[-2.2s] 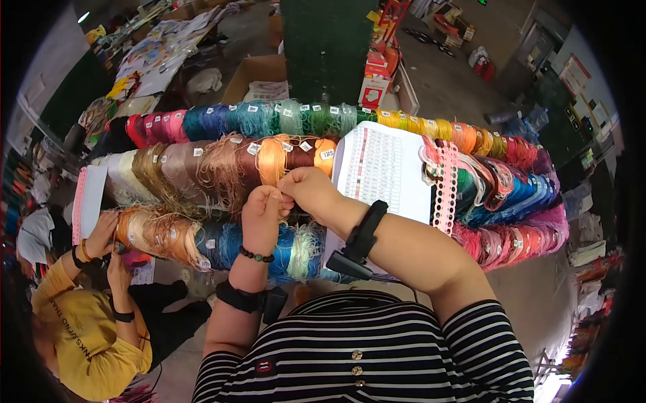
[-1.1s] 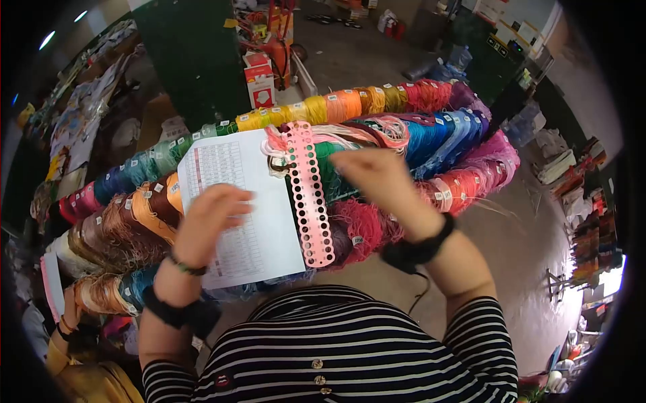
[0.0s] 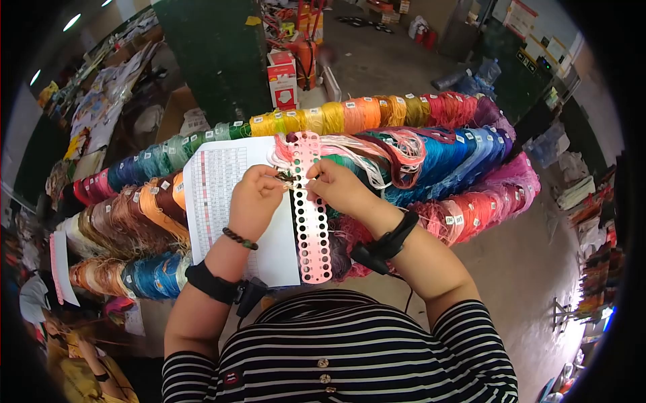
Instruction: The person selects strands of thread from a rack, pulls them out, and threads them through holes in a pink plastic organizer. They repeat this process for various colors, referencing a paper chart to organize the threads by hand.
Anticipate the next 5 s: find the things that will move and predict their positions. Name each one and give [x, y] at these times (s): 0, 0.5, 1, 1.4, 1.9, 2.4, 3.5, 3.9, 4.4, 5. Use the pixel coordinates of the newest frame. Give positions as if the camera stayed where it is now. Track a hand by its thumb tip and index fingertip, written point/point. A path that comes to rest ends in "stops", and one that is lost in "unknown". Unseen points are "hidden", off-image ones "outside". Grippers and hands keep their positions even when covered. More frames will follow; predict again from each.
pink plastic thread organizer: [310, 208] [310, 209] [306, 211] [309, 211] [311, 213] [501, 154] stops
light orange thread strand: [293, 185] [300, 183] [312, 179] [290, 181] [239, 179] [257, 185] hidden hidden hidden hidden
dark brown thread strands: hidden hidden hidden hidden hidden hidden [529, 150] [529, 142] [534, 102] [429, 103]
left hand: [281, 190]/[273, 173] [284, 177]/[280, 167] [303, 189]/[300, 168] [269, 175]/[268, 166] [127, 162]/[133, 165] [191, 226]/[194, 209] [527, 153]/[527, 149] [528, 137]/[527, 139] [534, 94]/[533, 95] outside
right hand: [311, 185]/[310, 179] [313, 186]/[312, 182] [318, 183]/[315, 178] [311, 189]/[310, 183] [313, 190]/[312, 181] [409, 219]/[405, 219] [533, 161]/[533, 156] stops

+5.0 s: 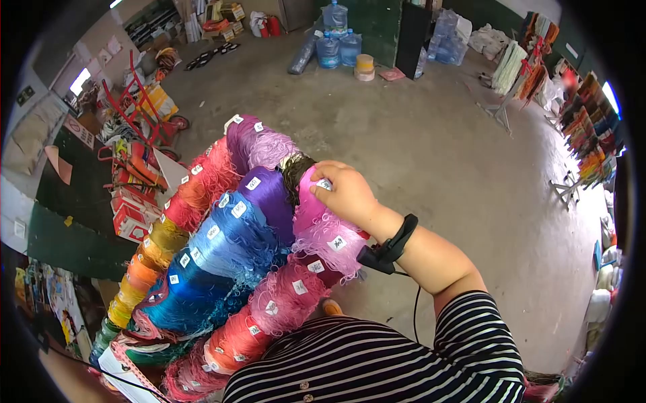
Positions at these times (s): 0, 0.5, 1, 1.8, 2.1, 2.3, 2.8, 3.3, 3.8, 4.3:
dark brown thread strands: [91, 365] [196, 225] [297, 182] [271, 176] [288, 184] [292, 187] stops
right hand: [317, 188]/[318, 178] [313, 169]/[312, 164] [313, 175]/[316, 165] [310, 172]/[306, 162] [303, 181]/[299, 173] [304, 167]/[302, 160] [297, 185]/[294, 190] stops

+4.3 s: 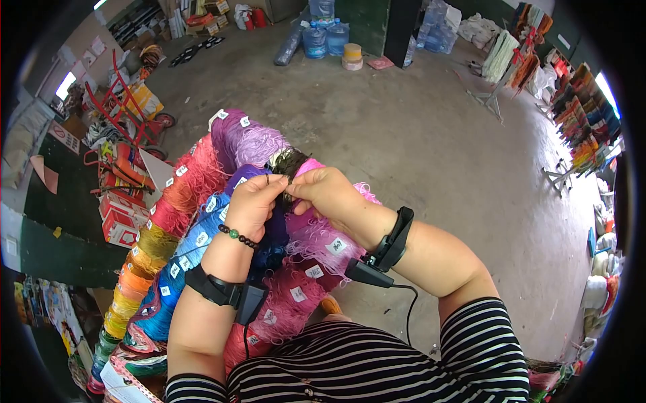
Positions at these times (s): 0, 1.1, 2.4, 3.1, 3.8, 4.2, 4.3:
dark brown thread strands: [288, 185] [253, 179] [275, 299] outside outside stops
left hand: [284, 179]/[287, 182] [229, 180]/[229, 184] unknown
right hand: [290, 187]/[289, 192] [290, 189]/[283, 156] [244, 315]/[237, 297] [214, 254]/[216, 248] outside outside outside

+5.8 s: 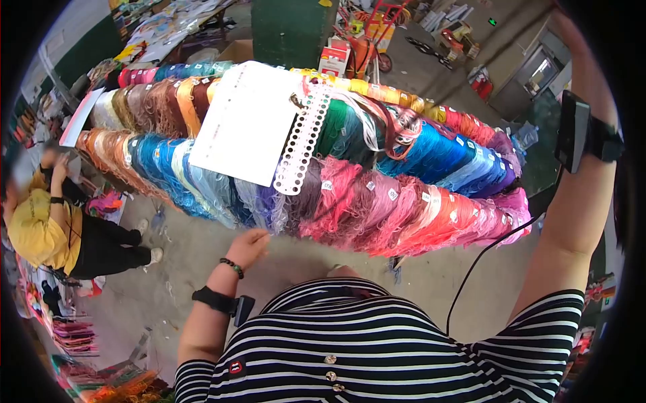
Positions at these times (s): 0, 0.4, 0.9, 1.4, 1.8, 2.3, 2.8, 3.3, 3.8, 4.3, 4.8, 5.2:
pink plastic thread organizer: [302, 139] [302, 139] [302, 139] [307, 135] [316, 130] [315, 140] [316, 141] [319, 140] [316, 139] [314, 141] [319, 140] [326, 138]
dark brown thread strands: [404, 131] [330, 176] [338, 136] [321, 131] [339, 151] [340, 160] [321, 111] [326, 110] [318, 111] [320, 114] [332, 122] [309, 94]
left hand: [267, 237]/[270, 235] [335, 173]/[346, 164] [312, 144]/[315, 147] [297, 98]/[298, 98] [308, 84]/[306, 80] [312, 112]/[311, 101] [314, 115]/[316, 99] [322, 111]/[322, 98] [305, 106]/[311, 86] [305, 107]/[307, 94] [318, 120]/[330, 108] [290, 81]/[299, 70]

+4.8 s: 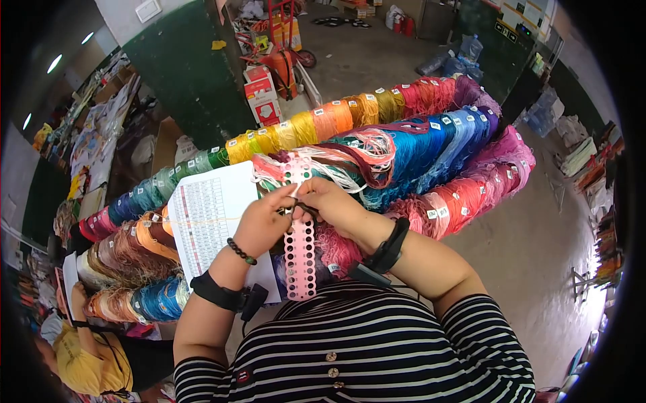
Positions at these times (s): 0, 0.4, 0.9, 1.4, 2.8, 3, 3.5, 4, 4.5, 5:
pink plastic thread organizer: [300, 230] [306, 221] [328, 209] [342, 202] [322, 205] [329, 203] [328, 206] [333, 209] [331, 217] [331, 217]
paper color chart: [216, 230] [216, 230] [216, 230] [216, 230] [222, 230] [227, 229] stops
dark brown thread strands: [303, 209] [261, 195] [223, 191] [236, 204] hidden hidden hidden hidden hidden hidden
left hand: [287, 216]/[292, 192] [233, 194]/[234, 174] [141, 180]/[154, 188] [146, 233]/[152, 242] [201, 259]/[202, 251] [205, 260]/[205, 251] [201, 259]/[201, 249] [187, 263]/[184, 251] outside outside
right hand: [298, 197]/[299, 197] [306, 196]/[311, 207] [331, 181]/[335, 191] [352, 191]/[358, 189] [333, 205]/[327, 208] [341, 209]/[338, 207] [339, 213]/[337, 211] [344, 219]/[344, 212] [286, 203]/[282, 199] outside

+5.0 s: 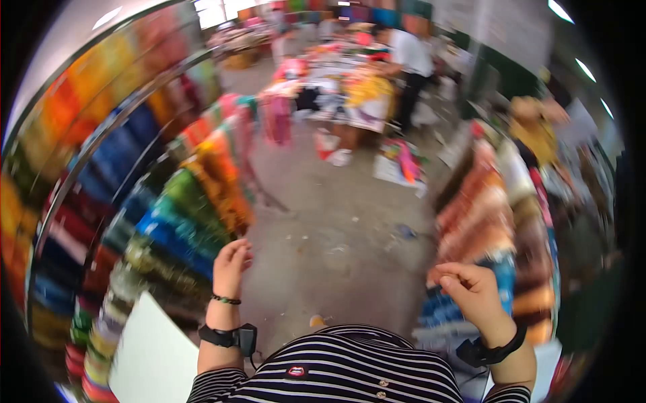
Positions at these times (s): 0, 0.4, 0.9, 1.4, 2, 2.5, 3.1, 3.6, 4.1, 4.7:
pale peach thread strand: hidden hidden hidden [203, 121] [199, 127] [201, 123] [138, 115] outside outside outside
left hand: [242, 248]/[244, 242] [179, 278]/[180, 276] [182, 295]/[183, 299] [191, 260]/[189, 267] [189, 239]/[190, 242] [189, 221]/[191, 224] [197, 293]/[196, 293] outside outside outside
right hand: [442, 281]/[440, 271] [247, 167]/[247, 167] [214, 114]/[214, 115] [200, 116]/[200, 119] [199, 126]/[200, 128] [200, 122]/[201, 123] [117, 113]/[115, 122] outside outside outside

